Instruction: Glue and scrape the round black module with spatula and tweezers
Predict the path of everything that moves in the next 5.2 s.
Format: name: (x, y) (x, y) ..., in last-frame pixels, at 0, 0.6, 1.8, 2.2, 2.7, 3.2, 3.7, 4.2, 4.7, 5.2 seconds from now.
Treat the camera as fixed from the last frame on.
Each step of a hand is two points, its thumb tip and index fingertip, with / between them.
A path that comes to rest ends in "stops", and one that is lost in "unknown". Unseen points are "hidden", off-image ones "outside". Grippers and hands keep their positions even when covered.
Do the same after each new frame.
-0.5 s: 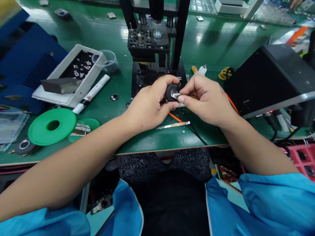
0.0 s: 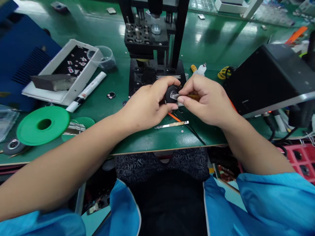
round black module: (172, 94) (176, 94) hidden (172, 91) (165, 79) (164, 78) (168, 86) (169, 88) (171, 91) (171, 92)
yellow-handled metal scraper blade: (186, 97) (189, 96) (189, 94) (187, 96) (184, 100) (185, 98) (181, 92) (181, 93) (182, 95) (183, 96)
left hand: (169, 104)/(180, 84) (170, 101)/(178, 84) (172, 98)/(182, 87) (168, 100)/(174, 81) (167, 89)/(171, 69) (180, 90)/(169, 68) (171, 101)/(174, 79) (168, 100)/(180, 72) (167, 101)/(178, 78) (168, 102)/(178, 79)
right hand: (175, 98)/(183, 100) (166, 99)/(186, 100) (171, 101)/(192, 97) (178, 100)/(195, 94) (171, 107)/(186, 98) (177, 108)/(181, 99) (173, 94)/(181, 92) (174, 96)/(182, 92) (168, 95)/(184, 99) (169, 96)/(184, 95)

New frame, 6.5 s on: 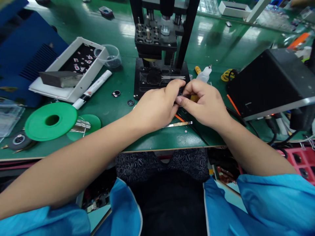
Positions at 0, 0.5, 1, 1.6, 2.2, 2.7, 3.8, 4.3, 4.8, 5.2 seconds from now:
round black module: (180, 92) (177, 87) (172, 81) (165, 74) (172, 85) (174, 90) (177, 93) (177, 95) (180, 91) (177, 97)
yellow-handled metal scraper blade: (190, 98) (193, 95) (189, 99) (185, 103) (182, 93) (183, 95) (187, 97) (189, 98) (192, 97) (192, 99)
left hand: (172, 100)/(181, 83) (174, 95)/(184, 85) (167, 91)/(177, 67) (182, 86)/(172, 61) (177, 98)/(182, 68) (170, 100)/(182, 78) (170, 103)/(182, 83) (169, 104)/(181, 83) (169, 99)/(179, 82) (175, 103)/(181, 87)
right hand: (168, 99)/(186, 100) (172, 97)/(191, 99) (181, 96)/(194, 95) (171, 112)/(180, 106) (177, 96)/(182, 96) (175, 96)/(185, 102) (172, 96)/(189, 103) (179, 99)/(188, 104) (173, 96)/(187, 102) (174, 98)/(189, 104)

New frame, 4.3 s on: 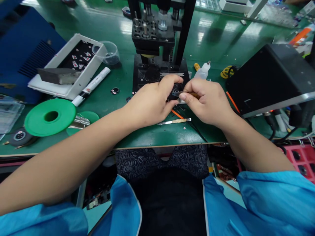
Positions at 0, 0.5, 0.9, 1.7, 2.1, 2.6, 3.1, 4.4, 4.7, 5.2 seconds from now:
round black module: (175, 92) (179, 88) (176, 94) (165, 74) (169, 77) (171, 85) (173, 90) (173, 89) (176, 89) (174, 87)
yellow-handled metal scraper blade: (187, 94) (191, 94) (190, 96) (185, 99) (184, 88) (182, 91) (186, 94) (187, 93) (190, 95) (191, 94)
left hand: (168, 101)/(180, 80) (167, 97)/(177, 79) (173, 100)/(180, 84) (176, 85)/(170, 61) (181, 80)/(174, 61) (175, 95)/(182, 69) (169, 99)/(179, 82) (171, 99)/(179, 81) (170, 99)/(180, 79) (173, 98)/(180, 79)
right hand: (177, 96)/(187, 101) (171, 93)/(185, 99) (172, 95)/(187, 100) (175, 105)/(183, 103) (177, 88)/(184, 94) (177, 92)/(183, 97) (174, 95)/(188, 96) (174, 93)/(184, 95) (169, 94)/(186, 99) (172, 97)/(189, 101)

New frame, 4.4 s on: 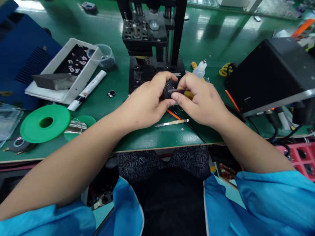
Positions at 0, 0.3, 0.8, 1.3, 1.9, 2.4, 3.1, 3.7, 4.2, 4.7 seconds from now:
round black module: (170, 89) (173, 90) (170, 87) (163, 78) (163, 83) (166, 84) (167, 86) (168, 89) (173, 92) (168, 91)
yellow-handled metal scraper blade: (184, 93) (187, 95) (187, 94) (184, 94) (180, 89) (181, 87) (180, 89) (183, 90) (187, 90) (192, 88)
left hand: (168, 100)/(175, 81) (166, 100)/(176, 79) (170, 99)/(176, 79) (182, 92)/(171, 70) (185, 93)/(167, 73) (174, 97)/(173, 69) (167, 96)/(174, 70) (166, 98)/(174, 76) (168, 100)/(177, 81) (168, 99)/(171, 82)
right hand: (171, 94)/(181, 95) (166, 95)/(183, 100) (167, 99)/(185, 101) (180, 101)/(178, 98) (168, 90)/(178, 93) (168, 87)/(180, 90) (168, 89)/(180, 88) (172, 90)/(183, 89) (163, 88)/(183, 93) (170, 81)/(188, 91)

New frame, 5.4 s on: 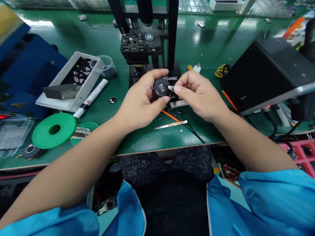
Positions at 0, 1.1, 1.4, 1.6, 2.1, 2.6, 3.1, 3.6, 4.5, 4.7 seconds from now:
round black module: (161, 88) (166, 93) (166, 93) (166, 94) (167, 95) (169, 96) (165, 94) (166, 92) (170, 97) (169, 98)
yellow-handled metal scraper blade: (179, 89) (179, 93) (178, 93) (178, 93) (180, 94) (184, 94) (183, 93) (183, 92) (184, 95) (185, 94)
left hand: (178, 99)/(170, 73) (162, 103)/(173, 79) (164, 104)/(174, 81) (164, 105)/(175, 82) (164, 104)/(173, 84) (166, 103)/(172, 86) (167, 101)/(171, 86) (166, 103)/(171, 82) (167, 106)/(175, 88) (168, 107)/(177, 91)
right hand: (167, 87)/(178, 91) (168, 93)/(180, 98) (167, 93)/(179, 97) (163, 94)/(179, 99) (161, 94)/(181, 99) (164, 94)/(182, 98) (163, 94)/(181, 99) (163, 89)/(178, 95) (166, 97)/(181, 99) (167, 95)/(181, 99)

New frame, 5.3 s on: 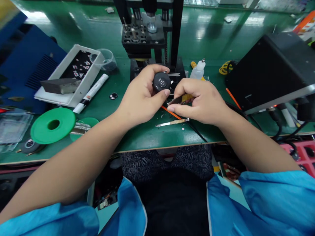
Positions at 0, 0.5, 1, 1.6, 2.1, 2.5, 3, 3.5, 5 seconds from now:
round black module: (161, 83) (164, 85) (166, 88) (169, 91) (171, 94) (169, 88) (168, 85) (169, 85) (160, 77)
yellow-handled metal scraper blade: (182, 99) (181, 88) (181, 88) (182, 91) (182, 95) (182, 90) (179, 88) (180, 87) (180, 94)
left hand: (179, 91)/(168, 72) (181, 95)/(173, 74) (168, 100)/(174, 78) (166, 101)/(174, 80) (167, 104)/(177, 85) (167, 100)/(176, 77) (174, 94)/(176, 71) (169, 96)/(175, 71) (178, 88)/(169, 63)
right hand: (167, 108)/(178, 104) (169, 88)/(179, 90) (172, 87)/(181, 90) (170, 92)/(181, 94) (171, 96)/(182, 97) (169, 90)/(182, 91) (165, 85)/(179, 89) (162, 79)/(179, 89) (166, 100)/(177, 95)

